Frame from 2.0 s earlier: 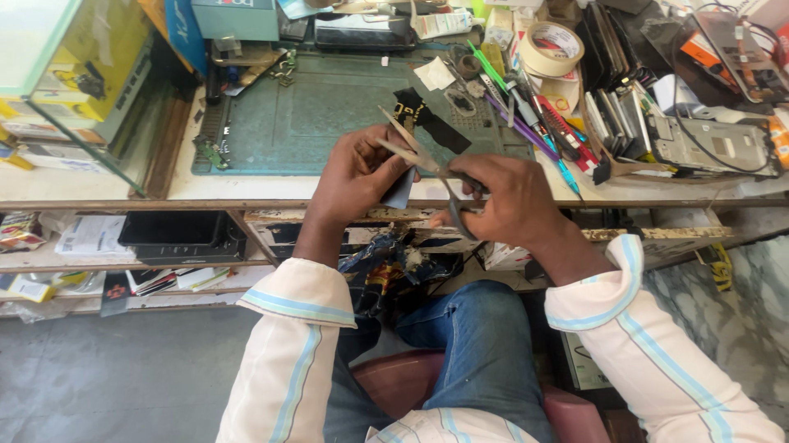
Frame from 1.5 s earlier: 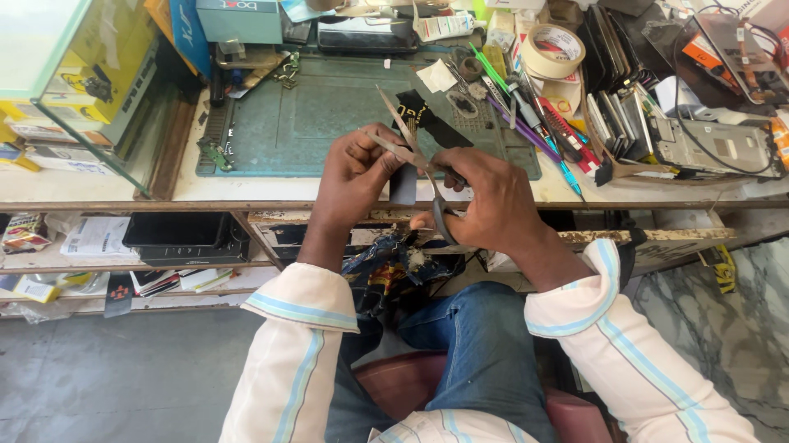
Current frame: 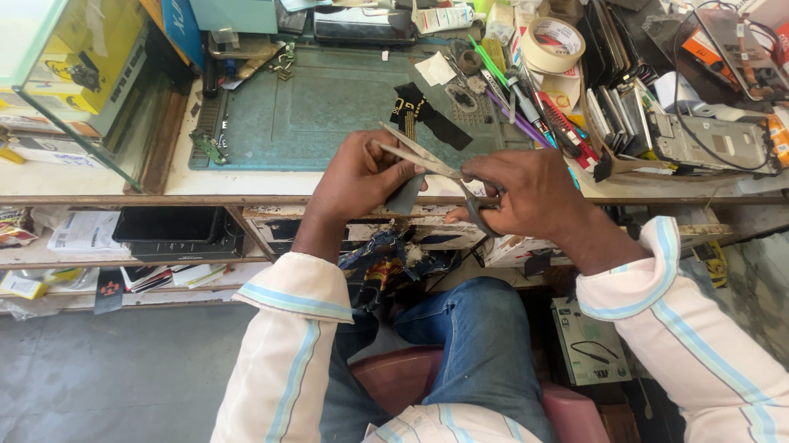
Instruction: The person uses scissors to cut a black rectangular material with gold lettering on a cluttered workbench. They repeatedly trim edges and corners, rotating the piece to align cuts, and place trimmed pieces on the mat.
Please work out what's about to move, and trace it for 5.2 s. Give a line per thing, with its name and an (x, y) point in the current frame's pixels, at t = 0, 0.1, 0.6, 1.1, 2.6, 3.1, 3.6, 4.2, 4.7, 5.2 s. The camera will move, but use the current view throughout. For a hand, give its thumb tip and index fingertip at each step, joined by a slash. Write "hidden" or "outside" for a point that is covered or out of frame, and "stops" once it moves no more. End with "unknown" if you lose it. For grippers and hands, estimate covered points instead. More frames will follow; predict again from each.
metal scissors with dark handles: (451, 174) (454, 174) (475, 148) (453, 152) (416, 145) (432, 157) (429, 156) (418, 154) (442, 163) (464, 162)
black rectangular piece with fine gold text: (404, 193) (404, 193) (401, 130) (378, 137) (400, 159) (404, 171) (410, 167) (402, 168) (405, 176) (411, 179)
left hand: (417, 166)/(416, 166) (420, 166)/(418, 166) (404, 138)/(416, 114) (370, 108)/(401, 107) (396, 131)/(398, 130) (407, 141)/(409, 138) (407, 138)/(408, 131) (402, 138)/(401, 135) (410, 149)/(410, 150) (418, 157)/(412, 153)
right hand: (450, 224)/(467, 173) (454, 223)/(471, 173) (459, 197)/(480, 155) (435, 199)/(460, 158) (402, 204)/(433, 154) (423, 208)/(447, 159) (417, 215)/(444, 160) (409, 210)/(437, 164) (435, 213)/(456, 164) (469, 211)/(482, 163)

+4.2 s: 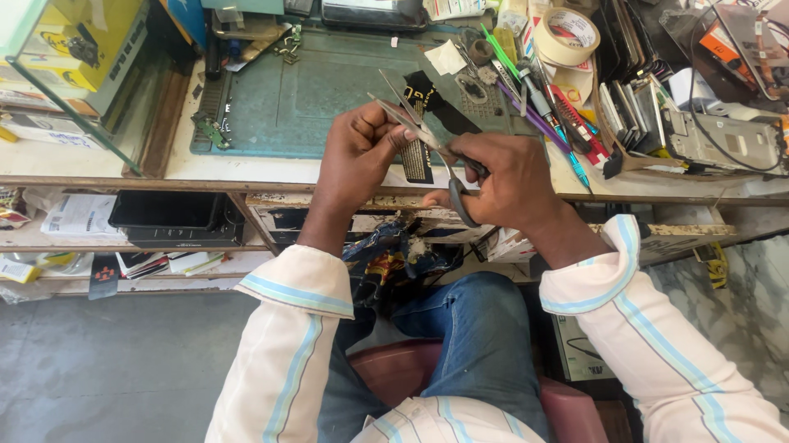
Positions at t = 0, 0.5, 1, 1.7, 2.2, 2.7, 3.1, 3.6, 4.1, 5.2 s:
metal scissors with dark handles: (434, 144) (458, 154) (479, 154) (494, 143) (500, 189) (523, 198) (484, 253) (486, 260) (488, 274) (501, 292)
black rectangular piece with fine gold text: (415, 159) (418, 167) (424, 171) (428, 161) (430, 206) (457, 257) (456, 255) (454, 268) (444, 284) (436, 302)
left hand: (417, 127)/(416, 124) (425, 139)/(424, 140) (432, 148)/(426, 144) (430, 136)/(428, 133) (438, 185)/(441, 183) (466, 238)/(471, 233) (456, 237)/(455, 228) (466, 252)/(463, 248) (455, 264)/(456, 255) (449, 283)/(449, 269)
right hand: (423, 202)/(453, 155) (448, 206)/(471, 156) (484, 205)/(498, 155) (480, 188)/(491, 147) (470, 220)/(480, 184) (486, 233)/(494, 201) (466, 315)/(485, 249) (469, 328)/(490, 255) (477, 331)/(500, 268) (477, 339)/(484, 288)

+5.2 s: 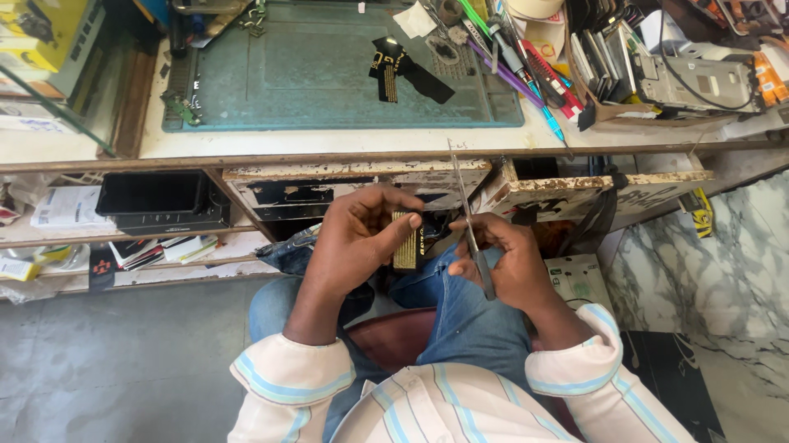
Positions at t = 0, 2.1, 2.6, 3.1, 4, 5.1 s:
metal scissors with dark handles: (470, 230) hidden hidden outside (335, 15) outside
black rectangular piece with fine gold text: (407, 241) (196, 305) (264, 172) outside outside outside
left hand: (417, 221)/(417, 210) (174, 283)/(167, 279) (231, 173)/(237, 154) outside outside outside
right hand: (449, 274)/(455, 229) (532, 306)/(561, 313) (537, 195)/(575, 186) (349, 51)/outside (352, 52)/(337, 26) (349, 5)/outside

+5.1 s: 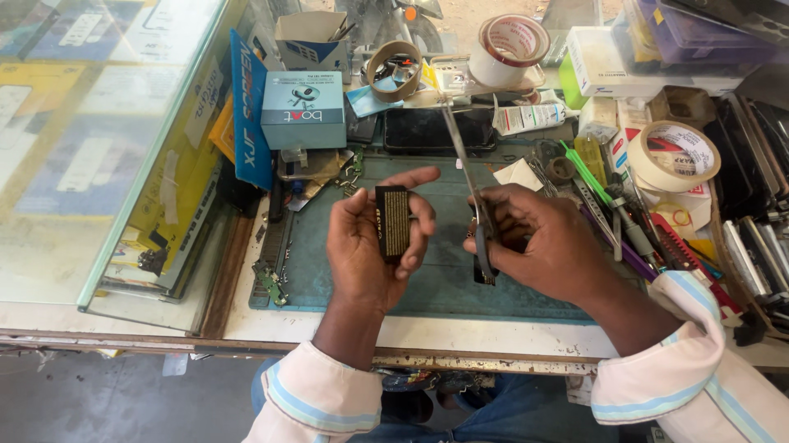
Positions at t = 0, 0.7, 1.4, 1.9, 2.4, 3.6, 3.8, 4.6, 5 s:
metal scissors with dark handles: (475, 202) (469, 211) (467, 220) (468, 227) (467, 236) (459, 253) (510, 205) (573, 142) (560, 147)
black rectangular piece with fine gold text: (393, 221) (418, 220) (447, 236) (446, 247) (436, 259) (402, 278) (416, 257) (445, 212) (445, 212)
left hand: (359, 185)/(432, 170) (415, 190)/(425, 189) (441, 212)/(444, 204) (443, 219)/(445, 218) (439, 226)/(442, 224) (423, 253)/(424, 249) (433, 239)/(436, 232) (446, 176)/(458, 155) (484, 283)/(509, 233)
right hand: (477, 249)/(472, 203) (465, 268)/(473, 219) (460, 292)/(483, 215) (462, 294)/(482, 228) (468, 301)/(481, 236) (476, 307)/(479, 251) (489, 262)/(506, 211) (543, 179)/(571, 153) (535, 185)/(564, 152)

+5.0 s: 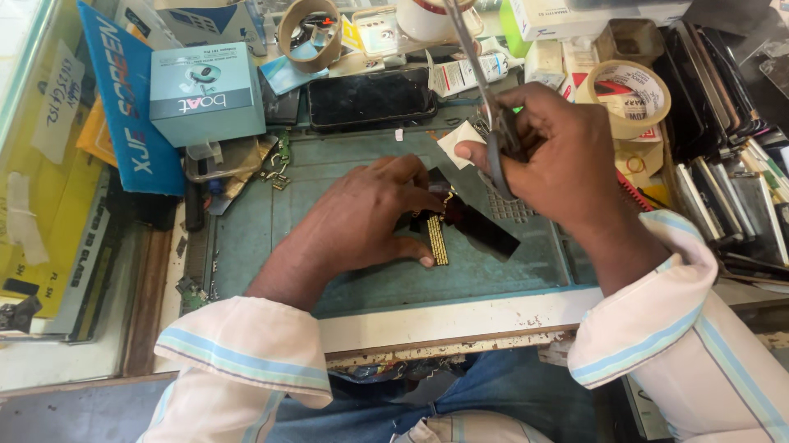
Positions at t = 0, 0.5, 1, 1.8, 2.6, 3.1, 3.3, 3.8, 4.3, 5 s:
metal scissors with dark handles: (488, 105) (473, 111) (480, 105) (497, 108) (473, 123) (484, 164) (447, 147) (418, 137) (421, 139) (421, 153)
narrow black strip with fine gold text: (435, 240) (382, 207) hidden hidden hidden hidden hidden hidden hidden hidden
black rectangular piece with large gold G: (434, 209) (434, 209) (415, 210) (400, 211) (403, 220) (394, 146) (385, 138) (372, 142) (400, 158) (402, 173)
left hand: (426, 268)/(446, 209) (370, 192)/(372, 183) (425, 227)/(398, 190) (404, 226)/(400, 204) (414, 233)/(408, 209) (403, 136)/(409, 127) (389, 111)/(406, 101) (369, 109)/(376, 102) (396, 137)/(399, 130) (399, 149)/(397, 143)
right hand: (466, 151)/(494, 110) (451, 161)/(481, 118) (458, 153)/(482, 112) (470, 146)/(492, 105) (450, 171)/(482, 127) (449, 176)/(461, 128) (439, 198)/(445, 132) (420, 208)/(435, 133) (409, 213)/(434, 132) (411, 222)/(440, 160)

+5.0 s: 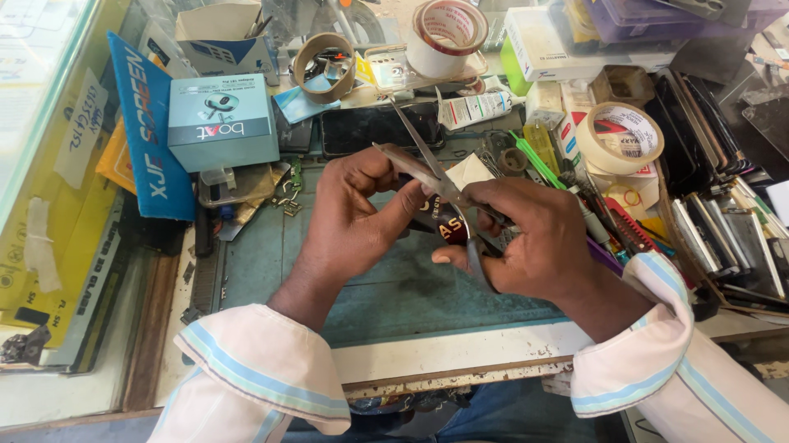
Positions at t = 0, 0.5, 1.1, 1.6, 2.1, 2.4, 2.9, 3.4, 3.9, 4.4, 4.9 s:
metal scissors with dark handles: (449, 192) (447, 203) (480, 181) (471, 175) (471, 176) (465, 176) (454, 188) (451, 198) (455, 206) (447, 214) (450, 220)
black rectangular piece with large gold G: (425, 209) (409, 217) (405, 205) (390, 154) (382, 185) (388, 181) (426, 208) (428, 218) (420, 226) (400, 236) (385, 244)
left hand: (426, 187)/(425, 182) (414, 196)/(426, 184) (415, 186)/(418, 187) (408, 166)/(407, 125) (393, 154)/(426, 136) (394, 152)/(417, 146) (426, 177)/(433, 175) (430, 189)/(433, 184) (429, 196)/(435, 186) (410, 205)/(416, 200) (409, 214)/(410, 208)
right hand: (437, 259)/(467, 199) (443, 261)/(466, 205) (453, 249)/(474, 190) (452, 234)/(480, 182) (454, 235)/(478, 180) (451, 244)/(476, 180) (440, 261)/(464, 190) (441, 270)/(468, 200) (445, 273)/(469, 209) (449, 276)/(469, 218) (451, 277)/(470, 219)

